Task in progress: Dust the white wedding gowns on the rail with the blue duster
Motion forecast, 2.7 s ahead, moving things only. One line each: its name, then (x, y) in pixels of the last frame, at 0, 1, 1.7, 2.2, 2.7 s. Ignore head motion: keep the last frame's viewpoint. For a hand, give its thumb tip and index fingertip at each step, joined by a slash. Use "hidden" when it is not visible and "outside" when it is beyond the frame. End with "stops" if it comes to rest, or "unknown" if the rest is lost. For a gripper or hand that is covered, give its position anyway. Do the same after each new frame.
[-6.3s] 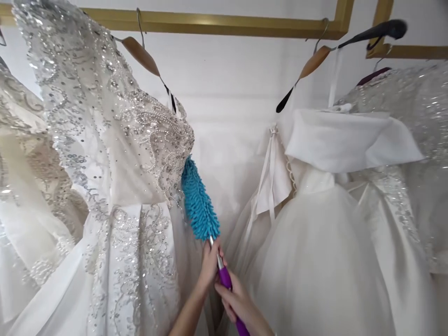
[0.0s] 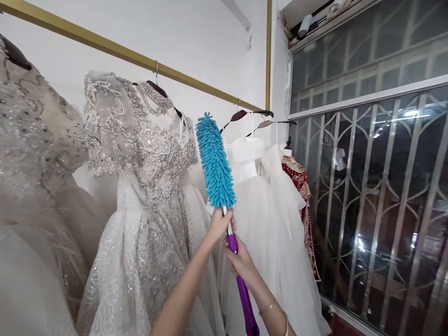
blue duster with purple handle: (223, 200) (239, 204) (275, 213) (299, 211) (310, 208)
left hand: (235, 209)/(232, 218) (251, 210)/(250, 218) (285, 223)/(282, 229) (314, 215)/(313, 228) (328, 211)/(324, 218)
right hand: (221, 244)/(224, 244) (246, 236)/(246, 230) (274, 245)/(273, 241) unknown

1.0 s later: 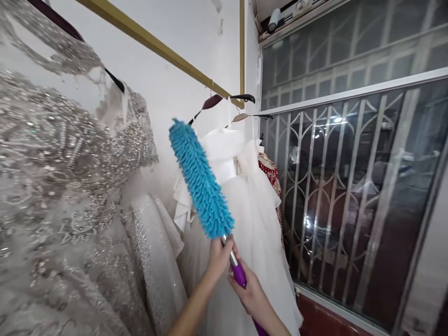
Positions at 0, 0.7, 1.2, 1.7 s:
blue duster with purple handle: (218, 223) (261, 227) (285, 219) (292, 212)
left hand: (235, 234)/(235, 247) (276, 243)/(273, 252) (303, 225)/(302, 239) (312, 215)/(308, 223)
right hand: (230, 274)/(228, 261) (263, 272)/(260, 264) unknown

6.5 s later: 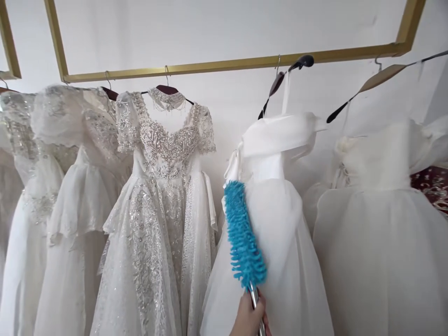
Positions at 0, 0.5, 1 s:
blue duster with purple handle: (250, 273) (210, 204) (206, 193)
left hand: (267, 293)/(262, 298) (220, 215)/(218, 218) (215, 207)/(213, 216)

